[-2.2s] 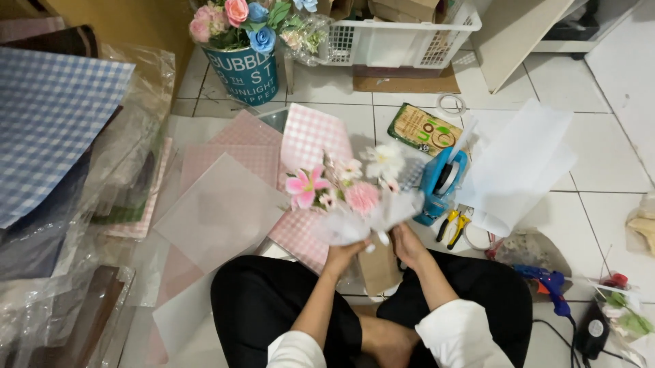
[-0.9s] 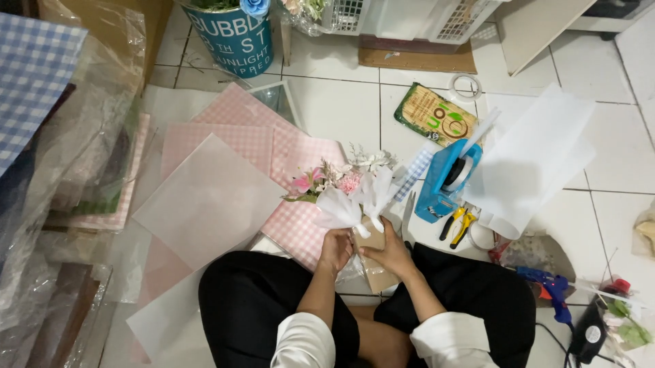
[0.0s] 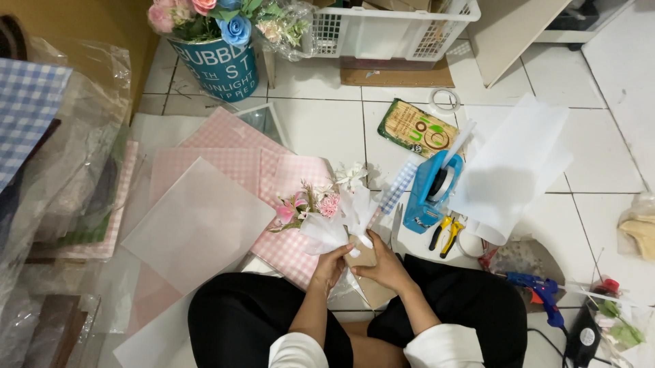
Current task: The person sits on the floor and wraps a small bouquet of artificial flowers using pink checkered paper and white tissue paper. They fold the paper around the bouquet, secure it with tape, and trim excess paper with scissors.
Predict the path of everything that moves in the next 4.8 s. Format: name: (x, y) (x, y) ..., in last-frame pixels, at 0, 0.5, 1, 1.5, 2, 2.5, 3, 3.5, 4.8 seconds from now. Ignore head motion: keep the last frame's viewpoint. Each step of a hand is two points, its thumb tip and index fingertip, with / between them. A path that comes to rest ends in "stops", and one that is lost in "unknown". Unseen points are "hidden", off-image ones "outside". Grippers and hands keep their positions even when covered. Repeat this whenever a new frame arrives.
artificial flower bouquet with cardboard base: (343, 223) (345, 219) (360, 215) (372, 220) (365, 232) (337, 238) (329, 263) (336, 262) (387, 263)
left hand: (355, 240)/(355, 236) (359, 234)/(351, 230) (381, 230)/(366, 224) (393, 243)/(376, 230) (380, 256)/(368, 241) (349, 266)/(351, 264) (337, 301)/(358, 283) (335, 298)/(363, 290) (342, 282)/(334, 269)
right hand: (349, 272)/(367, 229) (392, 241)/(399, 224) (421, 224)/(421, 225) (389, 243)/(385, 250) (435, 198)/(427, 211) (432, 230)/(427, 223) (397, 234)/(395, 235) (339, 220)/(339, 221) (390, 291)/(390, 278)

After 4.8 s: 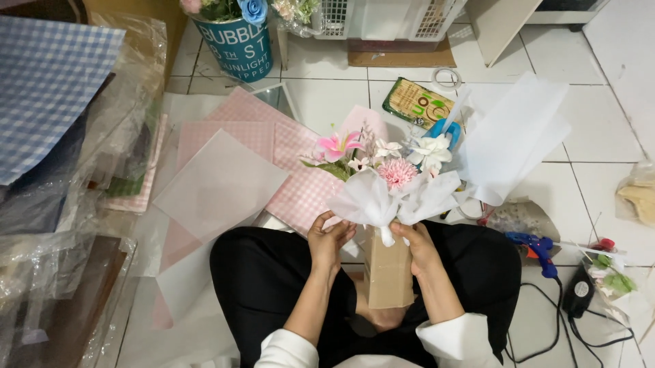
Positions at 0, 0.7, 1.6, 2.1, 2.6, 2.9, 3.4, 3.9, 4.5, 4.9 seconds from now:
artificial flower bouquet with cardboard base: (387, 202) (391, 192) (390, 186) (360, 196) (355, 198) (356, 198) (363, 197) (349, 208) (343, 178) (350, 186)
left hand: (347, 221)/(340, 213) (360, 214)/(340, 197) (359, 232)/(333, 211) (367, 218)/(360, 215) (367, 221)/(359, 213) (368, 220)/(360, 210) (373, 220)/(357, 206) (355, 235)/(350, 213) (356, 200)/(343, 188) (355, 190)/(348, 199)
right hand: (388, 220)/(389, 216) (383, 206)/(401, 200) (378, 221)/(395, 197) (385, 222)/(390, 198) (389, 207)/(383, 208) (390, 208)/(392, 210) (411, 212)/(414, 218) (381, 220)/(388, 218) (416, 189)/(414, 189) (427, 184)/(440, 176)

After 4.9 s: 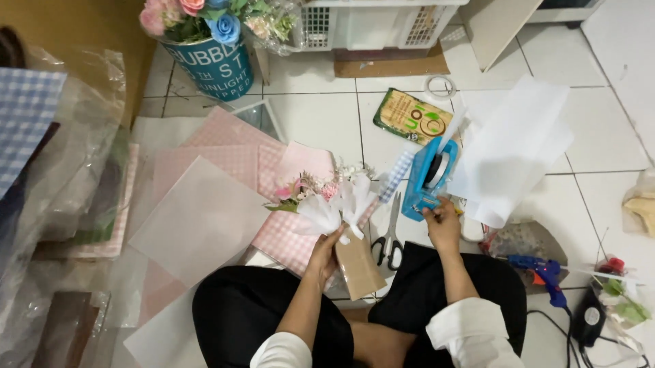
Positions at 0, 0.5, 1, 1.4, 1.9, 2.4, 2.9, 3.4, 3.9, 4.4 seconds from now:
artificial flower bouquet with cardboard base: (340, 217) (343, 210) (357, 210) (358, 211) (350, 219) (330, 229) (338, 232) (373, 240) (382, 250) (382, 244)
left hand: (346, 223)/(339, 228) (351, 224)/(356, 226) (372, 223)/(365, 220) (380, 229)/(363, 223) (364, 235)/(357, 233) (329, 261)/(348, 249) (339, 264)/(352, 258) (342, 263)/(349, 254) (334, 273)/(320, 263) (363, 294)/(326, 259)
right hand: (423, 209)/(436, 199) (424, 192)/(427, 193) (374, 229)/(376, 236) (415, 199)/(411, 208) (404, 212)/(404, 213) (376, 220)/(375, 223) (373, 232)/(375, 233) (376, 267)/(377, 255) (382, 275)/(385, 266) (369, 267)/(390, 243)

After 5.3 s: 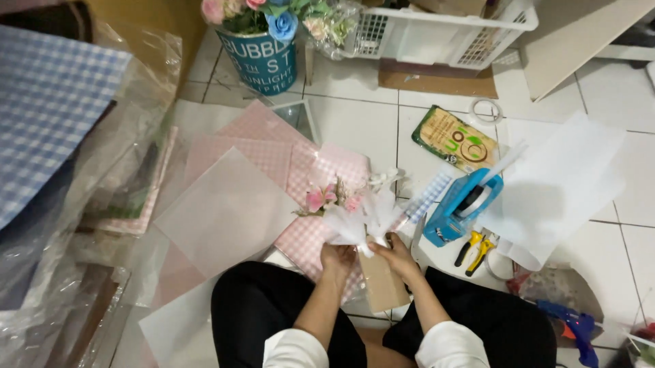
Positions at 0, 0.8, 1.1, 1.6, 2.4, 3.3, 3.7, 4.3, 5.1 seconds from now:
white tissue paper sheet: (558, 189) (558, 189) (558, 189) (558, 189) (539, 188) (431, 264) (382, 261) (389, 272) (380, 253)
left hand: (335, 236)/(343, 232) (334, 231)/(324, 222) (313, 241)/(295, 224) (331, 244)/(320, 221) (333, 240)/(342, 231) (384, 277)/(410, 280) (324, 303)/(337, 306) (316, 302)/(310, 303) (338, 256)/(317, 240)
right hand: (366, 239)/(387, 232) (388, 233)/(396, 225) (406, 243)/(412, 229) (516, 250)/(546, 223) (506, 240)/(509, 237) (400, 351)/(396, 337) (443, 329)/(480, 282) (438, 312)/(439, 301) (432, 297)/(433, 306)

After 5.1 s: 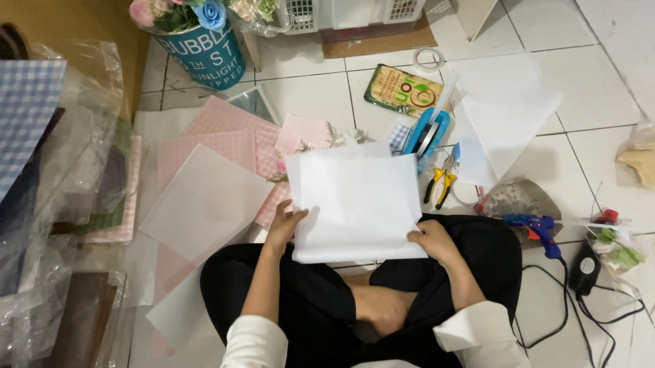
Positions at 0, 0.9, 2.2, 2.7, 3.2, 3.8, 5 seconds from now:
white tissue paper sheet: (355, 206) (346, 177) (314, 169) (315, 169) (350, 178) (352, 182) (305, 177)
left hand: (310, 209)/(291, 204) (313, 206)/(310, 204) (316, 206)/(319, 206) (319, 208)/(327, 213) (339, 212)/(339, 219) (307, 208)/(310, 216) (318, 210)/(324, 209)
right hand: (408, 232)/(411, 240) (364, 223)/(369, 216) (389, 214)/(393, 210) (390, 213)/(404, 198) (378, 199)/(381, 197) (385, 206)/(389, 205) (389, 220)/(401, 203)

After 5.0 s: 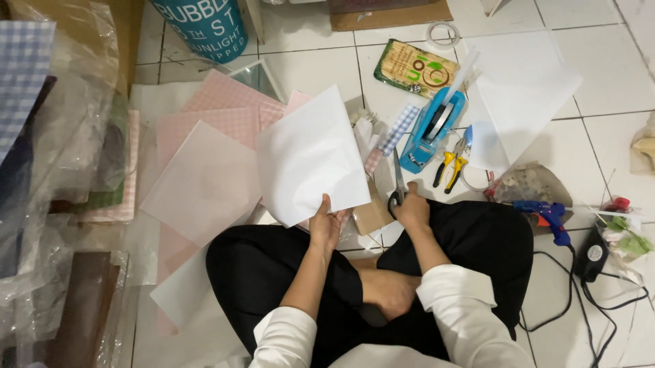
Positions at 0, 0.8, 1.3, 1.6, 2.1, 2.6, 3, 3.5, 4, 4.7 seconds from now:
white tissue paper sheet: (312, 158) (313, 158) (311, 158) (307, 162) (314, 164) (331, 158) (336, 165) (346, 165) (344, 158) (222, 161)
white tissue paper sheet: hidden hidden hidden hidden hidden hidden hidden (401, 166) (409, 156) (371, 229)
black-handled scissors: (399, 186) (381, 245) (386, 255) (372, 233) (376, 223) (386, 211) (432, 156) (404, 208) hidden hidden
left hand: (327, 193)/(332, 192) (327, 195)/(330, 189) (326, 195)/(329, 189) (326, 196)/(328, 190) (328, 197)/(335, 192) (342, 201)/(350, 198) (333, 192)/(334, 190) (343, 197)/(337, 205) (303, 192)/(308, 196) (265, 182)/(304, 175)
right hand: (397, 204)/(410, 188) (405, 252)/(368, 251) (412, 268)/(374, 264) (394, 242)/(359, 240) (398, 228)/(364, 225) (405, 211)/(390, 204) (433, 154)/(417, 163) (409, 174)/(398, 175) (422, 178)/(419, 179) (415, 207)/(408, 202)

